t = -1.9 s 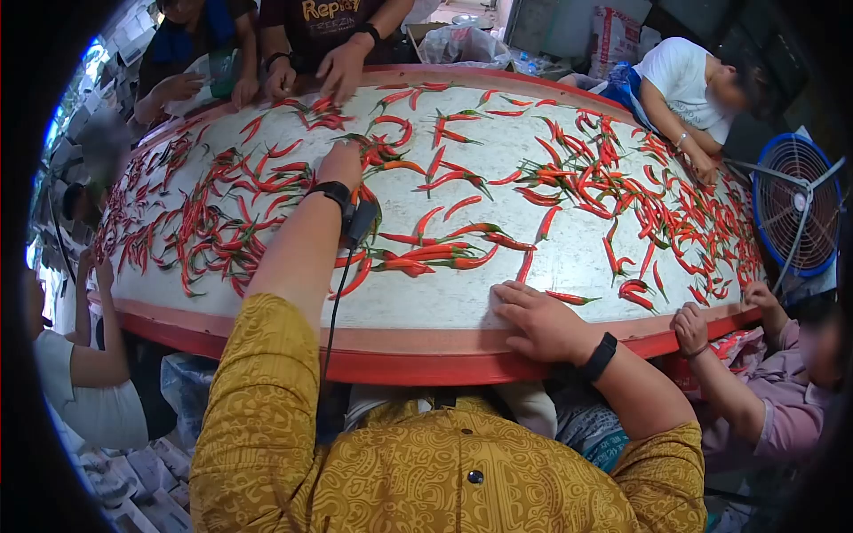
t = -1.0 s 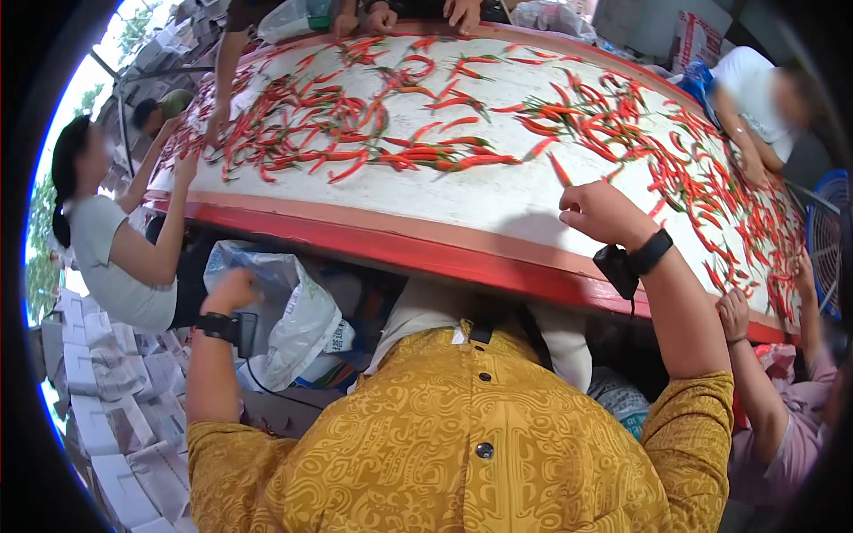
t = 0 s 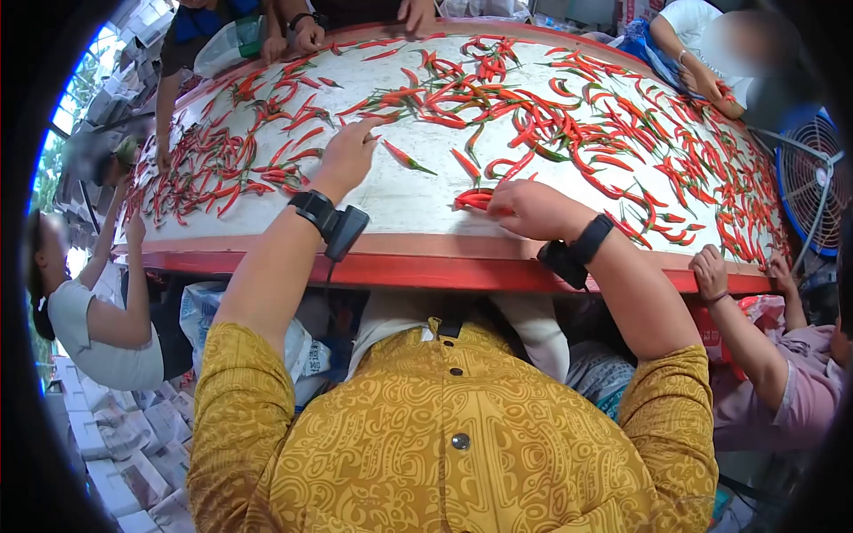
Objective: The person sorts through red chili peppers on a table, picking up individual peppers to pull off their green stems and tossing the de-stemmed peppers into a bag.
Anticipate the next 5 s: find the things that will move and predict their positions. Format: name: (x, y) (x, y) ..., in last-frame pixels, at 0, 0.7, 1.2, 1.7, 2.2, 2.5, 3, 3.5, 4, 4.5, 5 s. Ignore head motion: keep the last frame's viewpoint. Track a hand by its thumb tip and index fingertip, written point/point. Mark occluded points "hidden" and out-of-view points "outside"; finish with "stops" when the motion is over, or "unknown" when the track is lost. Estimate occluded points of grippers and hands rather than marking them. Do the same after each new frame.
slender green chili pepper: (472, 141) (481, 137) (496, 144) hidden hidden hidden hidden hidden hidden hidden hidden
left hand: (373, 143)/(380, 122) (466, 173)/(467, 163) (539, 214)/(555, 187) (431, 114)/(416, 110) (588, 137)/(593, 117) (591, 154)/(591, 142) (683, 223)/(687, 201) (728, 246)/(734, 237) (722, 233)/(721, 226) (741, 246)/(742, 238) (764, 258)/(765, 249)
right hand: (504, 222)/(495, 215) (579, 193)/(573, 185) (626, 195)/(617, 178) (683, 244)/(674, 218) (681, 224)/(668, 201) (713, 226)/(707, 210) (720, 238)/(713, 219) (750, 252)/(745, 249) (768, 257)/(763, 254) (775, 264)/(770, 265) (782, 257)/(779, 257)

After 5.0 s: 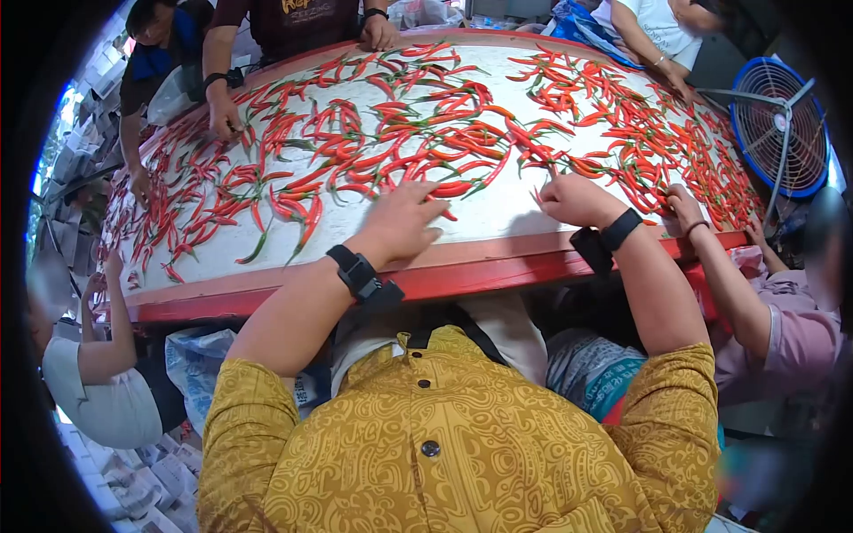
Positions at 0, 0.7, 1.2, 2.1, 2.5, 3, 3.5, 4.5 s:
short orange-red chili pepper: hidden hidden hidden hidden hidden hidden (610, 134) (696, 192)
left hand: (438, 229)/(445, 208) (529, 213)/(535, 200) (532, 183)/(531, 172) (662, 235)/(670, 223) (654, 199)/(648, 196) (672, 186)/(669, 179) (614, 140)/(607, 134) (698, 198)/(691, 194)
right hand: (550, 205)/(550, 208) (596, 219)/(587, 219) (656, 222)/(650, 222) (680, 190)/(675, 188) (698, 192)/(689, 186) (722, 208)/(715, 200) (730, 227)/(724, 222) (743, 226)/(737, 221)

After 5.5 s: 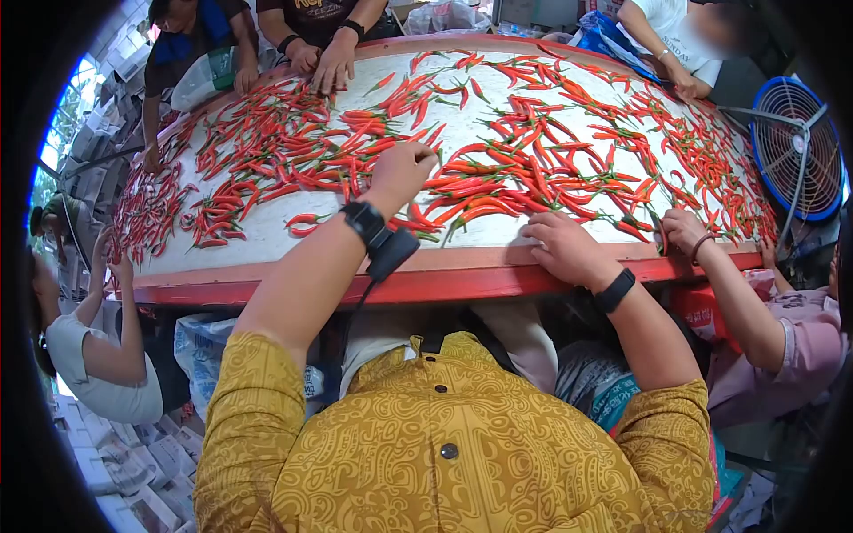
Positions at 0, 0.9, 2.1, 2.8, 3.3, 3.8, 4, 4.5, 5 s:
dark green chili scrap: (435, 151) (381, 137) hidden hidden hidden hidden hidden hidden hidden
left hand: (436, 160)/(428, 158) (381, 139)/(379, 127) (364, 342)/(354, 350) (656, 255)/(648, 248) (686, 246)/(681, 239) (718, 241)/(719, 231) (726, 253)/(725, 242) (735, 248)/(732, 240) (753, 252)/(753, 242)
right hand: (536, 248)/(526, 236) (622, 243)/(612, 229) (688, 240)/(682, 223) (718, 235)/(714, 222) (731, 241)/(727, 231) (744, 245)/(740, 237) (754, 244)/(751, 238) (762, 239)/(761, 238) (764, 220)/(761, 212)

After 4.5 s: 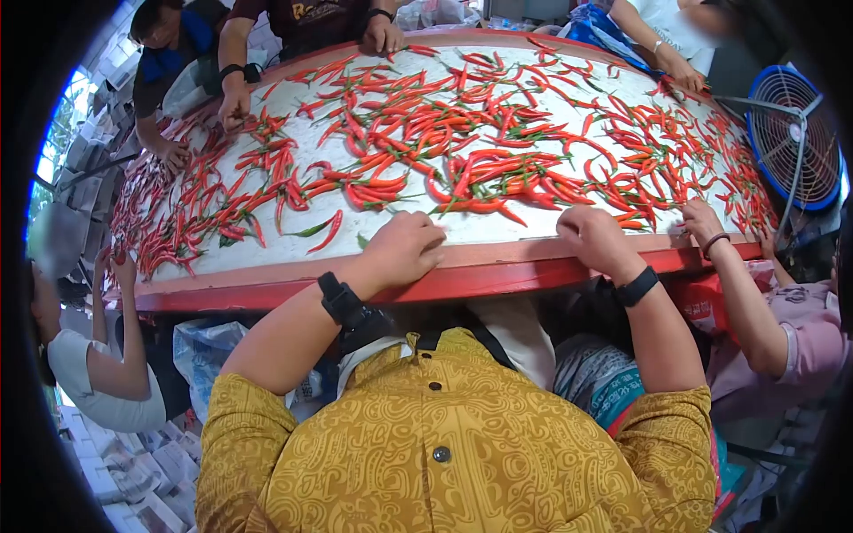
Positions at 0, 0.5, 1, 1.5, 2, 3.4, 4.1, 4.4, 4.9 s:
small green chili pepper: hidden (526, 150) (526, 150) (540, 141) (621, 183) hidden hidden hidden hidden
left hand: (436, 259)/(437, 243) (513, 262)/(517, 240) (550, 253)/(552, 229) (593, 240)/(590, 226) (616, 176)/(627, 176) (688, 220)/(684, 206) (719, 227)/(720, 221) (728, 229)/(726, 227) (728, 202)/(727, 196)
right hand: (562, 232)/(564, 228) (596, 191)/(592, 175) (573, 156)/(568, 152) (546, 155)/(548, 153) (643, 237)/(631, 212) (724, 233)/(717, 220) (745, 230)/(742, 230) (756, 221)/(753, 217) (764, 223)/(760, 216)

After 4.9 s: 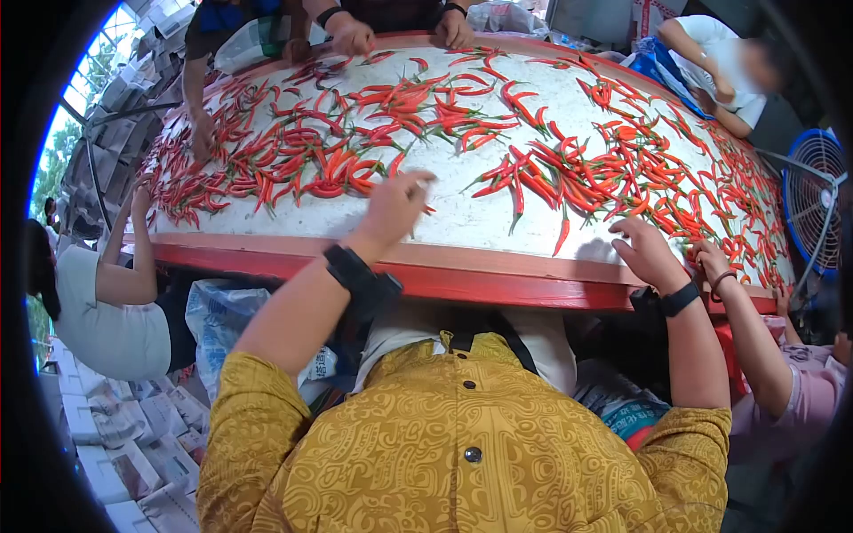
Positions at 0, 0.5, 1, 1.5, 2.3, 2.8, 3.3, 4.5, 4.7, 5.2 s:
small red chili pepper: hidden (382, 129) (504, 190) (599, 252) (666, 244) (706, 273) hidden hidden hidden hidden
left hand: (423, 193)/(429, 182) (380, 134)/(375, 126) (507, 190)/(503, 196) (611, 260)/(596, 256) (679, 250)/(671, 245) (709, 250)/(706, 270) (493, 384)/(474, 387) (746, 278)/(744, 271) (745, 255)/(744, 249) (735, 256)/(734, 244)
right hand: (617, 246)/(612, 231) (655, 274)/(651, 265) (678, 258)/(672, 253) (701, 269)/(696, 269) (714, 194)/(715, 186) (723, 290)/(716, 276) (754, 284)/(748, 280) (780, 290)/(776, 287) (779, 281)/(776, 275) (760, 264)/(755, 253)

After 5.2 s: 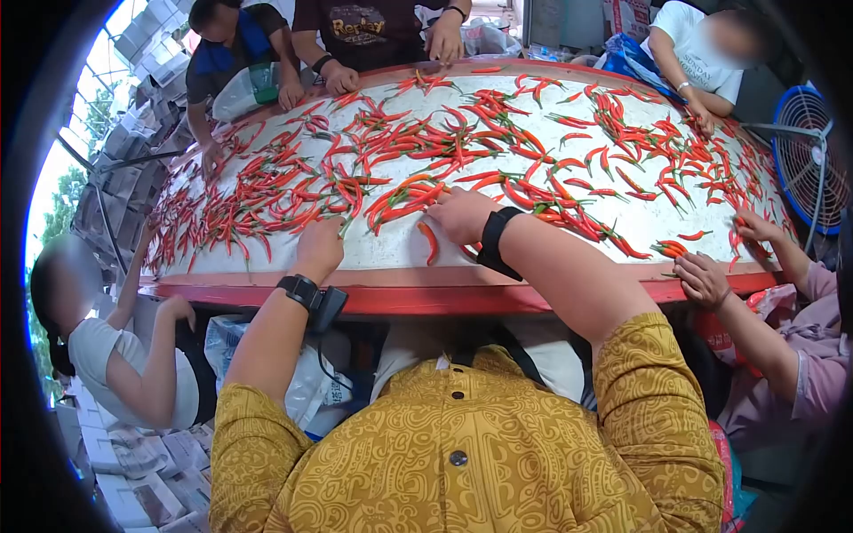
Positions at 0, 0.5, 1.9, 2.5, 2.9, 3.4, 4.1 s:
thin green chili stem: (344, 227) (436, 207) hidden (650, 219) hidden hidden hidden
left hand: (335, 236)/(341, 220) (441, 208)/(439, 196) (553, 209)/(539, 203) (659, 218)/(655, 226) (659, 224)/(648, 223) (734, 262)/(728, 264) (597, 391)/(584, 375)
right hand: (448, 230)/(434, 215) (515, 215)/(507, 208) (710, 239)/(705, 229) (668, 213)/(662, 204) (714, 257)/(707, 252) (757, 255)/(754, 242) (773, 274)/(771, 271)

